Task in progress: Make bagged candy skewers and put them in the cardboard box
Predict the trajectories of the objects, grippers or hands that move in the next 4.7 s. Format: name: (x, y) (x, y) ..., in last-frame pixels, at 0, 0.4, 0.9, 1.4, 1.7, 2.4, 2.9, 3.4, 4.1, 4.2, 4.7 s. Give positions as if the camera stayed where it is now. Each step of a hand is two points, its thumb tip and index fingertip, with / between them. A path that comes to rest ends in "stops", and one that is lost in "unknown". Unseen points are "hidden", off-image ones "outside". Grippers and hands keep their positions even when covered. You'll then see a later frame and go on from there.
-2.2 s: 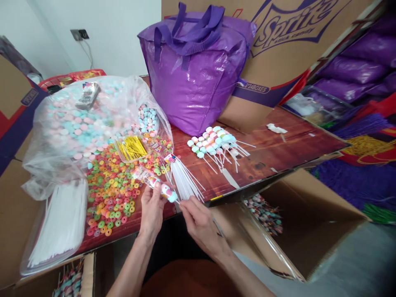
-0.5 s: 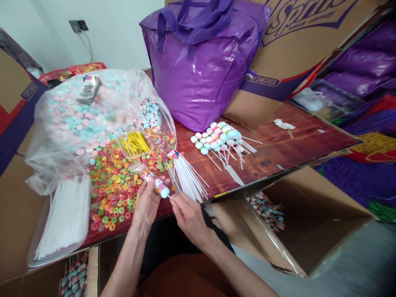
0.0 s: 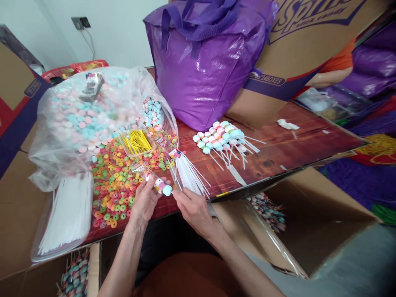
marshmallow candy skewer: (161, 186) (159, 184) (157, 186) (159, 183) (160, 183) (159, 176) (162, 173) (163, 180) (164, 173) (163, 173) (162, 179)
clear printed candy wrapper: (149, 176) (149, 178) (148, 177) (152, 175) (154, 175) (155, 170) (158, 168) (158, 174) (162, 171) (163, 172) (164, 181)
left hand: (155, 175)/(158, 178) (160, 178)/(161, 179) (148, 174)/(156, 176) (160, 178)/(164, 181) (159, 177)/(165, 179) (166, 179)/(172, 183) (154, 174)/(163, 173) (162, 174)/(164, 177) (174, 181)/(180, 183) (174, 181)/(179, 181) (174, 181)/(175, 179)
right hand: (177, 194)/(171, 196) (174, 193)/(168, 189) (171, 201)/(162, 195) (171, 195)/(162, 193) (169, 192)/(164, 198) (169, 195)/(159, 187) (172, 188)/(165, 188) (178, 192)/(172, 195) (177, 193)/(168, 186) (177, 193)/(169, 191) (182, 210)/(181, 222)

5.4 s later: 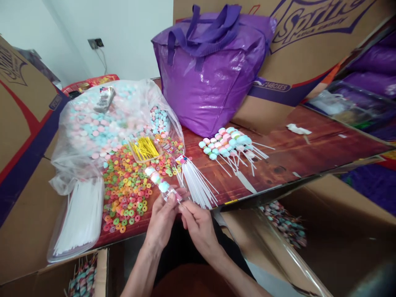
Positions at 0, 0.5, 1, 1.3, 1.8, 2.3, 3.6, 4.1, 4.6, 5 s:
marshmallow candy skewer: (160, 181) (141, 180) (111, 181) (115, 180) (123, 178) (149, 177) (166, 184) (167, 178) (174, 188) (212, 191)
clear printed candy wrapper: (161, 184) (142, 180) (110, 181) (114, 179) (123, 177) (149, 175) (166, 183) (167, 176) (174, 186) (212, 189)
gold twist tie: hidden hidden hidden hidden hidden (143, 193) (169, 203) (170, 197) (178, 199) (219, 209)
left hand: (173, 192)/(178, 188) (159, 188)/(163, 186) (120, 193)/(125, 197) (119, 191)/(121, 199) (126, 189)/(127, 195) (148, 191)/(144, 193) (163, 197)/(164, 199) (169, 193)/(167, 193) (178, 197)/(184, 201) (213, 205)/(215, 209)
right hand: (181, 205)/(185, 222) (166, 197)/(164, 208) (142, 187)/(146, 199) (153, 150)/(152, 153) (151, 147)/(147, 147) (152, 190)/(152, 194) (168, 195)/(169, 202) (175, 197)/(168, 201) (184, 196)/(178, 201) (224, 218)/(221, 223)

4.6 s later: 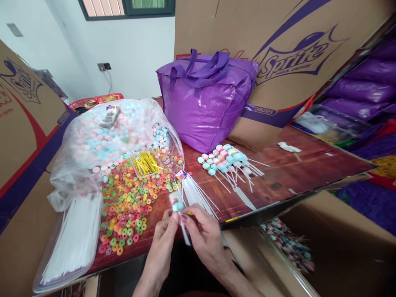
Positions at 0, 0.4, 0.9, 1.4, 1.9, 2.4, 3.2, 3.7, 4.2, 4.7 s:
marshmallow candy skewer: (177, 205) (214, 208) hidden hidden hidden hidden hidden hidden hidden hidden
clear printed candy wrapper: (176, 203) (214, 207) hidden hidden hidden hidden hidden hidden hidden hidden
gold twist tie: (181, 216) (221, 228) hidden hidden hidden hidden hidden hidden hidden hidden
marshmallow candy skewer: (209, 169) (209, 169) (209, 169) (209, 169) (209, 169) (209, 169) (209, 169) (209, 169) (200, 195) (195, 208)
clear printed candy wrapper: (173, 168) (173, 168) (177, 166) (179, 167) (191, 196) (179, 202) (184, 201) (174, 192) (167, 190) (172, 198)
left hand: (181, 214)/(186, 219) (215, 224)/(218, 228) (180, 172)/(180, 172) (178, 169)/(180, 169) (192, 201)/(189, 201) (186, 202)/(182, 204) (178, 196)/(174, 201) (167, 186)/(165, 190) (159, 188)/(161, 192) (167, 191)/(165, 194)
right hand: (187, 214)/(181, 219) (227, 238)/(224, 244) (243, 223)/(233, 218) (199, 207)/(194, 210) (198, 195)/(197, 198) (194, 204)/(194, 207) (198, 199)/(207, 215) (220, 179)/(217, 181) (226, 206)/(222, 210) (222, 214)/(218, 220)

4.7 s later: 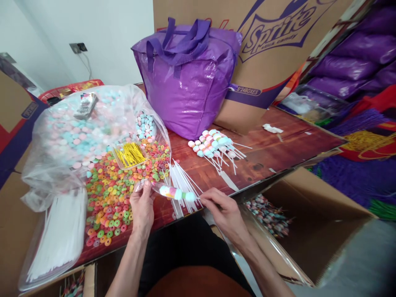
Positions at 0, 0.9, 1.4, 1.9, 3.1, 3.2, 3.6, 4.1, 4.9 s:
marshmallow candy skewer: (179, 195) (159, 190) (147, 186) (114, 188) (152, 183) (153, 184) (153, 187) (155, 189) (161, 183)
clear printed candy wrapper: (155, 188) (157, 188) (147, 186) (115, 187) (153, 180) (154, 181) (155, 184) (156, 186) (161, 180)
gold twist tie: hidden hidden hidden hidden (147, 198) (146, 198) (143, 200) (152, 207) (161, 203)
left hand: (150, 181)/(149, 185) (161, 188)/(165, 188) (163, 194)/(167, 188) (124, 200)/(127, 201) (150, 199)/(148, 201) (151, 200)/(150, 201) (149, 199)/(149, 206) (150, 201)/(154, 206) (158, 201)/(155, 203)
right hand: (203, 198)/(200, 204) (183, 204)/(182, 213) (166, 200)/(164, 202) (144, 185)/(146, 194) (158, 199)/(158, 205) (158, 200)/(157, 205) (154, 201)/(156, 208) (159, 204)/(157, 210) (162, 203)/(156, 205)

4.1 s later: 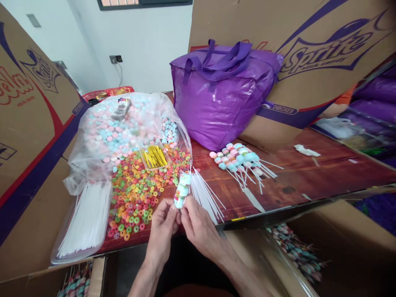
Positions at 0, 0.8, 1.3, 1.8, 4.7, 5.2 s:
marshmallow candy skewer: (181, 193) (186, 188) (184, 192) (205, 195) hidden hidden
clear printed candy wrapper: (182, 191) (187, 186) (185, 190) (205, 193) hidden hidden
gold twist tie: (177, 210) (185, 208) (181, 207) (203, 212) hidden hidden
left hand: (177, 204)/(178, 210) (184, 205)/(178, 207) (179, 199)/(184, 192) (205, 210)/(204, 212) unknown
right hand: (184, 209)/(181, 214) (187, 209)/(181, 209) (186, 210)/(184, 209) (214, 215)/(209, 221) unknown

